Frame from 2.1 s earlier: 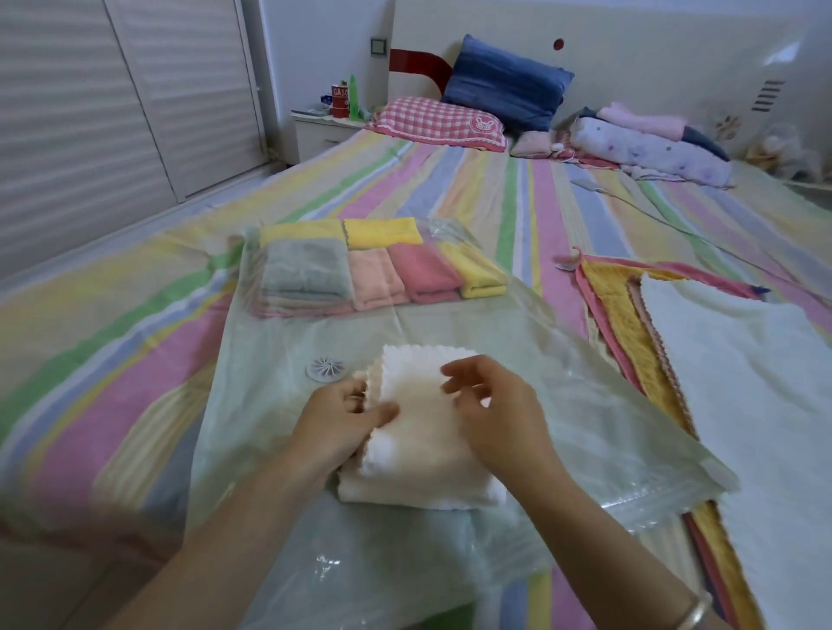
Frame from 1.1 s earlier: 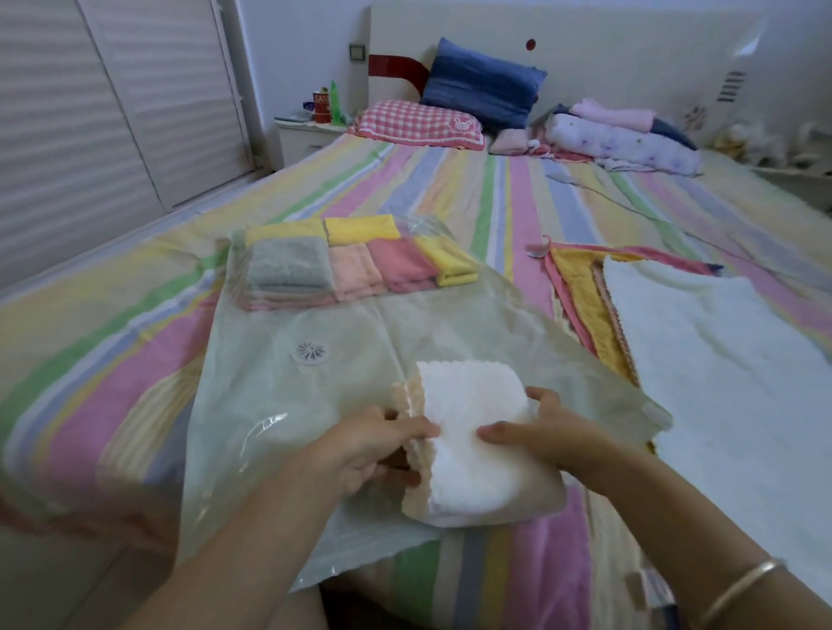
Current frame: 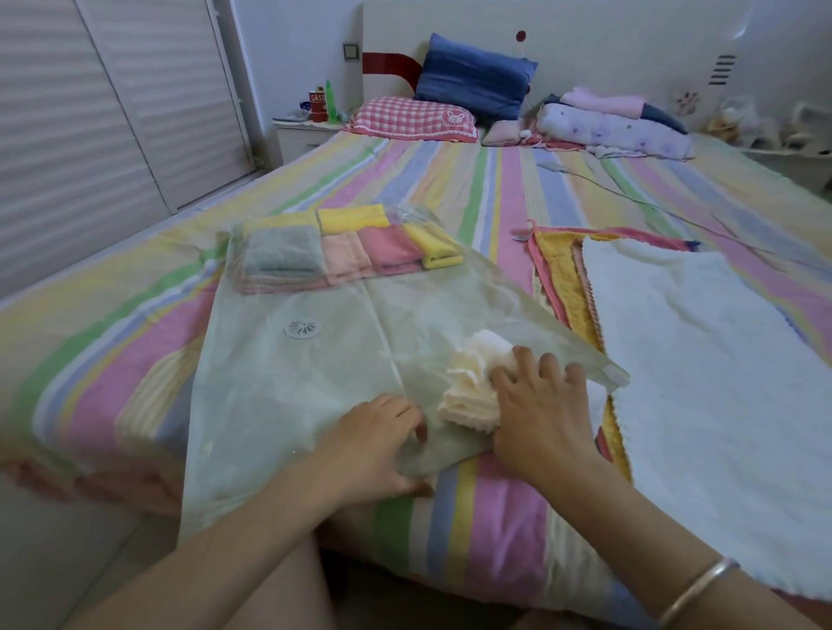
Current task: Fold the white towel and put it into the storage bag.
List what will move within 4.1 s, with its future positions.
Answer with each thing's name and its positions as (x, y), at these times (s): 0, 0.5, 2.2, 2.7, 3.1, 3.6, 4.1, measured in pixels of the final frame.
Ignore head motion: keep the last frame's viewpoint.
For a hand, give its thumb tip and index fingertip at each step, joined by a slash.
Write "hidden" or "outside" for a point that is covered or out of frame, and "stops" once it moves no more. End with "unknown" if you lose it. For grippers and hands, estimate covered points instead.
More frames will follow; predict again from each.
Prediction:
white towel: (501, 387) (510, 382) (359, 251) (369, 249) (367, 248) (365, 248) (358, 238)
clear plastic storage bag: (364, 344) (369, 342) (351, 325) stops
left hand: (437, 489)/(423, 439) (422, 439)/(413, 435) (279, 227)/(284, 226) (284, 240)/(293, 240) (286, 242)/(294, 242) (299, 234)/(309, 233) (454, 265)/(469, 264)
right hand: (502, 414)/(496, 377) (508, 421)/(523, 384) (328, 226)/(352, 235) (374, 229)/(376, 222) unknown

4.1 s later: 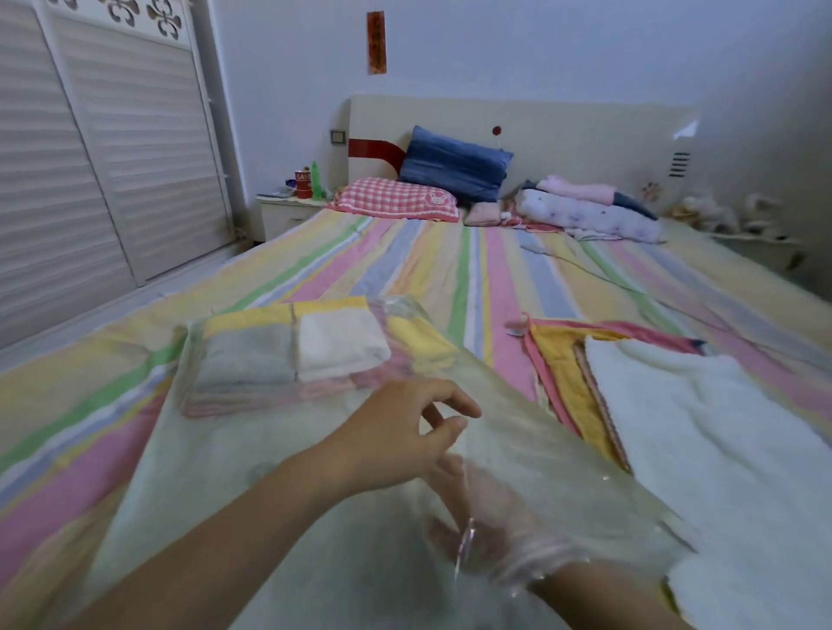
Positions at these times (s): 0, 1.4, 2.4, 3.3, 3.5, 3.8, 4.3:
white towel: (728, 461) (753, 517) (579, 476) (583, 507) (579, 514) (585, 515) (606, 481)
left hand: (463, 417)/(482, 415) outside (467, 441)/(516, 467) (531, 368)/(528, 382) (534, 393)/(516, 403) (539, 400)/(520, 398) (519, 354)/(512, 354)
right hand: (416, 503)/(403, 468) outside outside (754, 433)/(753, 452) (732, 436)/(734, 448) (723, 428)/(725, 444) (765, 388)/(764, 405)

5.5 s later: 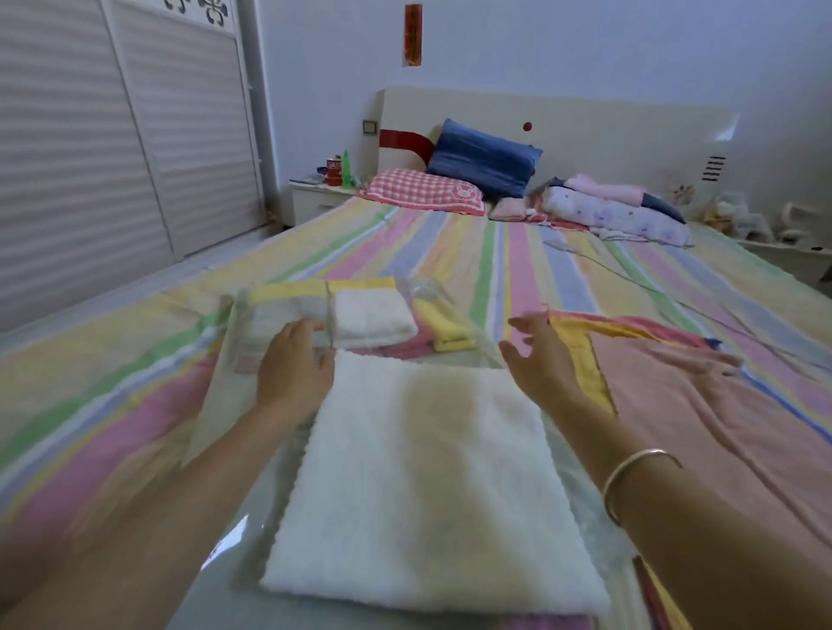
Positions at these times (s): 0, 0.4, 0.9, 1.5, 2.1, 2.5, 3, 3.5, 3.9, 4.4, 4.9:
white towel: (429, 478) (429, 478) (430, 476) (433, 482) (448, 517) (433, 503) (449, 512) (457, 514) (457, 503) (412, 501) (405, 506)
left hand: (327, 355)/(321, 331) (383, 502)/(381, 462) (352, 614)/(409, 564) (297, 549)/(324, 521) (327, 463)/(304, 497) (332, 451)/(315, 467) (493, 522)/(467, 446) (448, 522)/(437, 472) (437, 470)/(453, 457) (390, 451)/(356, 442) (383, 456)/(340, 454)
right hand: (500, 347)/(509, 327) (452, 502)/(448, 443) (510, 617)/(467, 571) (573, 556)/(555, 513) (593, 475)/(578, 478) (540, 451)/(541, 456) (548, 487)/(562, 451) (538, 492)/(568, 452) (433, 433)/(453, 375) (437, 456)/(446, 417) (381, 519)/(411, 455)

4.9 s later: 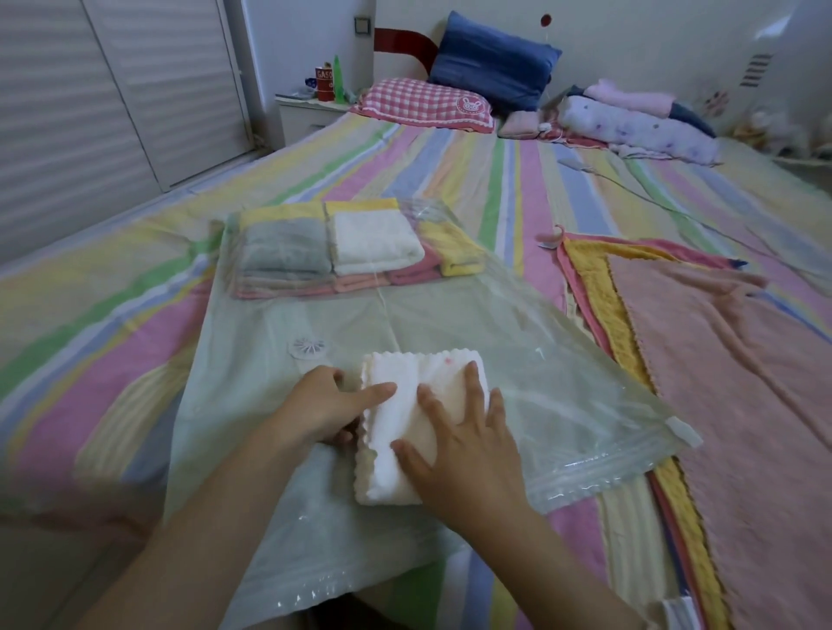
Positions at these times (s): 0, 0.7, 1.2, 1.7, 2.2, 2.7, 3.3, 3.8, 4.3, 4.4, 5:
white towel: (419, 426) (453, 451) (485, 419) (536, 421) (530, 423) (563, 437) (523, 510) (488, 345) (438, 227) (432, 227) (439, 216)
clear plastic storage bag: (383, 338) (383, 338) (383, 338) (383, 338) (381, 363) (384, 361) (416, 342) (399, 367) (393, 327) (408, 318) (408, 318)
left hand: (395, 379)/(350, 378) (423, 409)/(407, 407) (453, 367)/(493, 406) (504, 539)/(483, 479) (480, 535)/(481, 496) (469, 545)/(458, 514) (461, 401)/(446, 413) (485, 316)/(485, 328) (380, 174)/(386, 181) (366, 187)/(371, 186) (397, 228)/(380, 213)
right hand: (396, 438)/(424, 378) (464, 449)/(498, 395) (480, 431)/(502, 406) (531, 448)/(538, 412) (501, 470)/(550, 416) (562, 474)/(571, 451) (559, 582)/(551, 507) (470, 343)/(494, 332) (421, 231)/(443, 222) (417, 229)/(440, 223) (442, 219)/(452, 207)

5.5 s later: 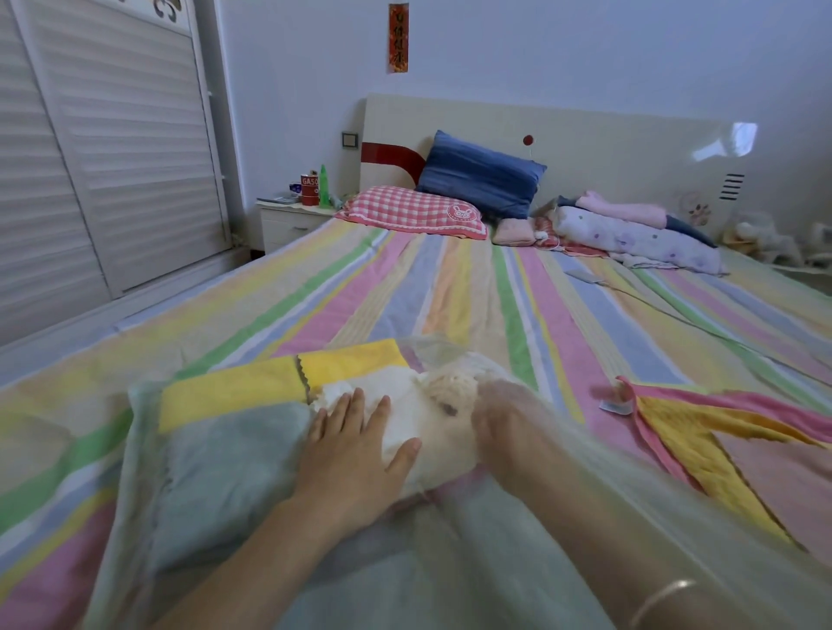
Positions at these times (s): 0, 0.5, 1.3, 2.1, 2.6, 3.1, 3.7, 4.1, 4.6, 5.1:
white towel: (462, 392) (460, 401) (471, 386) (455, 374) (454, 380) (453, 385) (469, 404) (469, 405) (475, 401) (484, 416)
left hand: (417, 437)/(386, 387) (409, 449)/(386, 386) (412, 451)/(388, 388) (416, 414)/(385, 366) (428, 455)/(400, 391) (423, 443)/(397, 386) (430, 463)/(406, 389) (431, 469)/(407, 393) (427, 472)/(406, 395) outside/(643, 546)
right hand: (466, 391)/(476, 407) (424, 415)/(417, 380) (482, 394)/(505, 393) (468, 400)/(454, 378) unknown

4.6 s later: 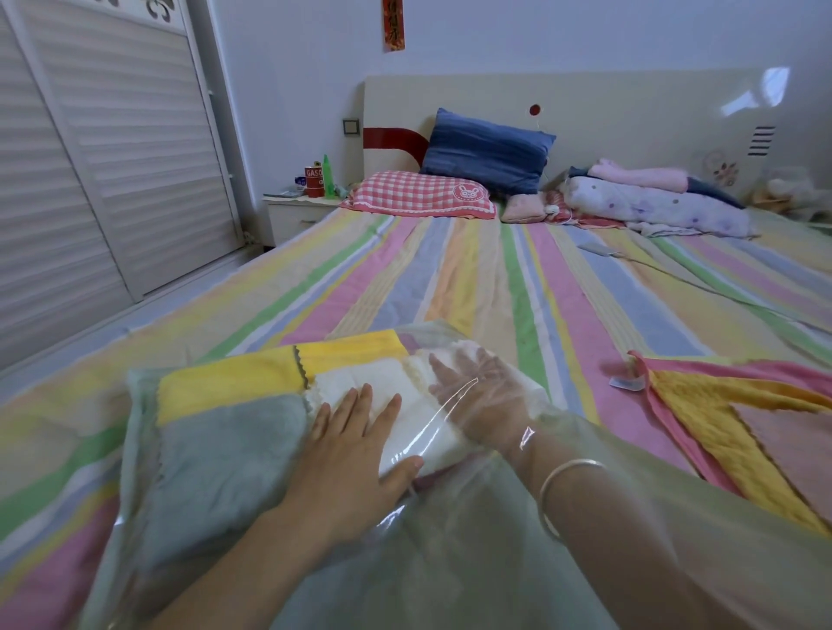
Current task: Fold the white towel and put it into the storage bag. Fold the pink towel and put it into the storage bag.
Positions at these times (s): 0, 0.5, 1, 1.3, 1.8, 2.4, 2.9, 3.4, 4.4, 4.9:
white towel: (474, 383) (483, 401) stops
pink towel: (793, 452) (793, 452) (793, 452) (793, 452) hidden hidden hidden hidden outside outside
clear plastic storage bag: (435, 533) (435, 533) (435, 533) (411, 617) (349, 572) (344, 532) stops
left hand: (416, 457)/(399, 380) outside/(634, 528) outside unknown
right hand: (433, 408)/(431, 390) (545, 540)/(541, 507) outside unknown

